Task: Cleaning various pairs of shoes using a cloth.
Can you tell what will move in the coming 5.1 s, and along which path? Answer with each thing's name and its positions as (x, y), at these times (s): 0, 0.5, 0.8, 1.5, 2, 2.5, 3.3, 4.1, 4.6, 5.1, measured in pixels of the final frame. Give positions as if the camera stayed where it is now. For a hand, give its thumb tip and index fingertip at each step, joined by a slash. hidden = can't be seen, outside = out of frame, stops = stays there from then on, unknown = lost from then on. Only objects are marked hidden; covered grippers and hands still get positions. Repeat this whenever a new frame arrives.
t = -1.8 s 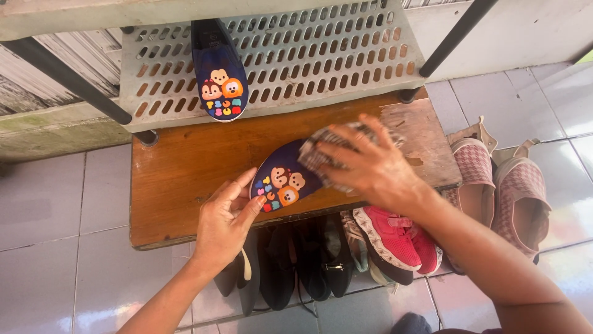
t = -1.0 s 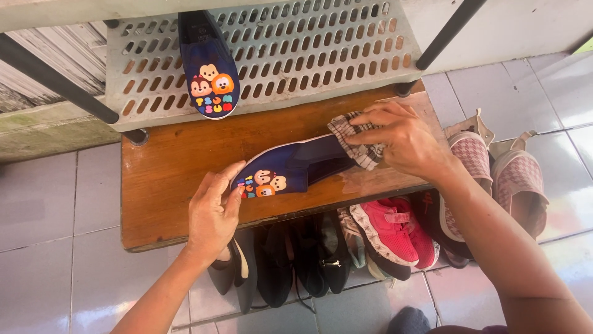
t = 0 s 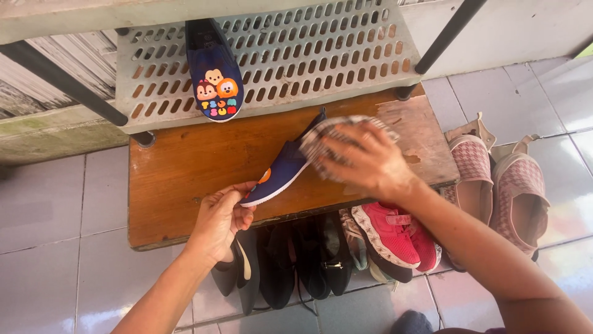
navy cartoon slip-on shoe: (285, 167) (287, 167) (287, 169) (307, 134) (228, 120) (159, 79) (155, 78) (165, 93) stops
navy cartoon slip-on shoe: (214, 71) (214, 71) (214, 71) (214, 71) (214, 71) (214, 71) (202, 69) (212, 75) stops
plaid cleaning cloth: (341, 145) (345, 132) (354, 129) (388, 135) stops
left hand: (240, 191)/(254, 188) (230, 188)/(246, 184) (230, 192)/(245, 182) (274, 199)/(259, 162) (243, 191)/(217, 158) (180, 126)/(161, 101) (173, 120)/(159, 101) (252, 169)/(244, 157) (372, 246)/(381, 236) (365, 243)/(374, 224)
right hand: (339, 161)/(323, 159) (370, 138)/(337, 134) (375, 135)/(345, 131) (329, 175)/(317, 130) (260, 164)/(263, 115) (216, 114)/(198, 80) (225, 105)/(233, 56) (312, 140)/(307, 109) (408, 219)/(400, 206) (394, 229)/(387, 209)

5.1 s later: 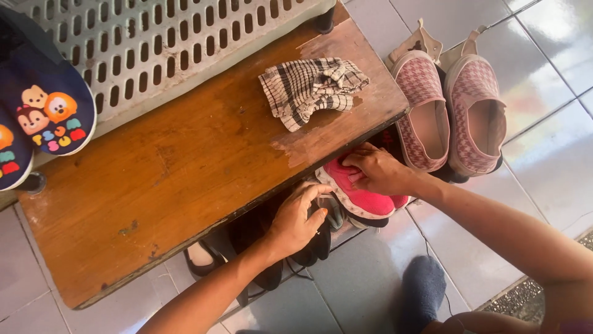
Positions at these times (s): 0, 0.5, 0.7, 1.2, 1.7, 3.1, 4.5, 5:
plaid cleaning cloth: (310, 89) (310, 89) (310, 89) (307, 94) (291, 76) (278, 118) (289, 93) (266, 162)
pink velcro sneaker: (357, 188) (320, 213) (245, 172) (224, 142) (235, 139) (234, 145) (228, 140) (237, 131)
left hand: (323, 211)/(329, 189) (310, 251)/(290, 165) (254, 197)/(218, 142) (207, 183)/(165, 138) (199, 155)/(187, 119) (220, 151)/(192, 115) (221, 180)/(203, 153) (220, 171)/(220, 153)
right hand: (357, 182)/(346, 163) (351, 214)/(325, 213) (292, 166)/(262, 170) (321, 120)/(284, 85) (317, 82)/(281, 59) (281, 131)/(254, 131) (307, 101)/(276, 93) (287, 170)/(258, 173)

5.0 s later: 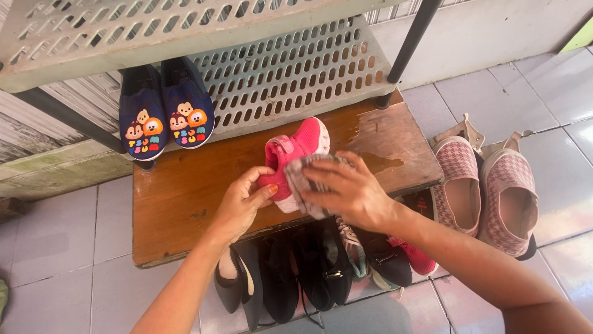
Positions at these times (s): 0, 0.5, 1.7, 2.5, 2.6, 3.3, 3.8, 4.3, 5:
plaid cleaning cloth: (313, 184) (323, 156) (349, 140) (288, 186) (281, 193) (312, 159) (319, 154) (321, 154) (293, 174)
pink velcro sneaker: (295, 160) (290, 162) (297, 154) (250, 187) (246, 189) (242, 181) (262, 183) (270, 183) (264, 190)
left hand: (275, 186)/(277, 174) (272, 187)/(276, 176) (300, 194)/(260, 137) (238, 225)/(242, 193) (233, 226)/(238, 193) (230, 220)/(214, 193) (241, 221)/(227, 193) (241, 215)/(229, 188) (253, 215)/(246, 187)
right hand: (327, 195)/(306, 190) (332, 169)/(317, 157) (350, 137)/(343, 111) (312, 188)/(281, 182) (308, 190)/(272, 193) (333, 162)/(301, 160) (338, 157)/(310, 154) (341, 157)/(313, 153) (315, 171)/(287, 179)

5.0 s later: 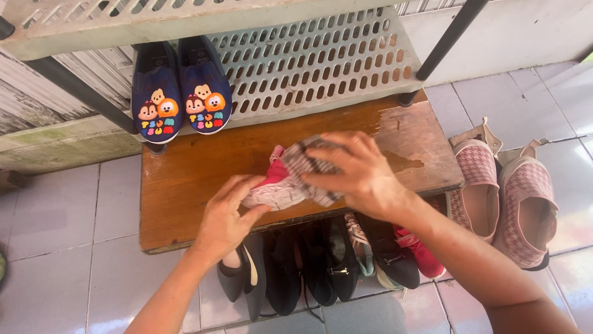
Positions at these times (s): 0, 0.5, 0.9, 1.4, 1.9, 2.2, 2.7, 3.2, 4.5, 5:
plaid cleaning cloth: (313, 169) (339, 156) (345, 155) (348, 152) (372, 140) (376, 152) (357, 160) (325, 163) (331, 148) (328, 151)
pink velcro sneaker: (281, 183) (295, 180) (299, 179) (301, 178) (304, 176) (316, 168) (322, 170) (284, 185) (279, 183) (278, 183)
left hand: (268, 208)/(263, 179) (270, 209)/(266, 178) (269, 206)/(267, 176) (268, 204)/(264, 173) (328, 200)/(317, 138) (337, 197)/(337, 124) (324, 203)/(312, 125) (280, 229)/(264, 159) (265, 233)/(261, 164) (264, 233)/(260, 164)
right hand: (335, 168)/(306, 174) (353, 169)/(332, 157) (370, 161)/(339, 153) (379, 155)/(342, 149) (409, 149)/(365, 133) (402, 154)/(366, 144) (361, 188)/(349, 156) (348, 165)/(320, 162) (350, 152)/(324, 146) (347, 156)/(322, 148)

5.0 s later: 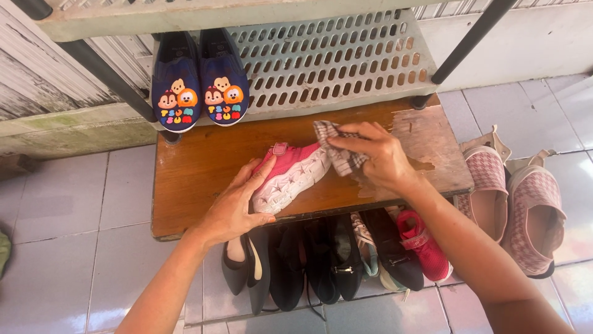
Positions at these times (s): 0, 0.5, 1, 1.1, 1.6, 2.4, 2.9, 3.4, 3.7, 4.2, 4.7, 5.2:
plaid cleaning cloth: (340, 147) (321, 164) (314, 168) (318, 166) (335, 163) (349, 148) (343, 155) (341, 161) (327, 165) (325, 166) (358, 153) (360, 152)
pink velcro sneaker: (289, 175) (280, 178) (279, 178) (280, 178) (287, 179) (305, 168) (309, 174) (314, 173) (301, 171) (296, 172) (311, 172) (312, 173)
left hand: (273, 223)/(273, 155) (270, 214)/(276, 175) (271, 213)/(276, 174) (271, 215)/(277, 176) (274, 223)/(282, 184) (276, 204)/(290, 170) (278, 194)/(288, 175) (310, 168)/(305, 157) (306, 182)/(299, 157) (302, 187)/(302, 161) (304, 186)/(298, 161) (305, 187)/(297, 163)
right hand: (358, 152)/(334, 143) (343, 162)/(315, 165) (336, 170)/(307, 169) (343, 166)/(313, 166) (358, 163)/(330, 154) (365, 155)/(341, 147) (369, 163)/(337, 151) (367, 167)/(338, 153) (350, 162)/(322, 159) (343, 173)/(316, 166) (373, 166)/(352, 153) (383, 159)/(354, 149)

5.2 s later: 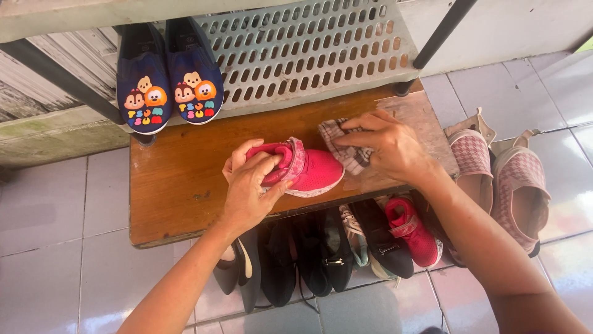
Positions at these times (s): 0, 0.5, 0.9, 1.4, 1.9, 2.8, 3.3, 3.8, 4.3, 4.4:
plaid cleaning cloth: (347, 145) (335, 152) (334, 148) (341, 145) (332, 151) (340, 136) (303, 180) (301, 180) (355, 131) (346, 143)
pink velcro sneaker: (298, 169) (294, 166) (292, 165) (289, 165) (282, 161) (275, 151) (275, 148) (282, 152) (310, 177) (313, 183)
left hand: (291, 185)/(282, 160) (290, 185)/(281, 160) (287, 186)/(280, 160) (276, 190)/(261, 144) (274, 188)/(259, 157) (261, 173)/(247, 147) (250, 170)/(247, 143) (260, 181)/(261, 159) (283, 213)/(295, 203) (291, 214)/(296, 206)
right hand: (370, 151)/(340, 142) (345, 160)/(330, 151) (342, 158)/(330, 150) (350, 147)/(335, 144) (342, 152)/(326, 151) (347, 149)/(330, 142) (306, 205)/(291, 197) (310, 184)/(292, 182) (382, 139)/(347, 130) (371, 144)/(340, 140)

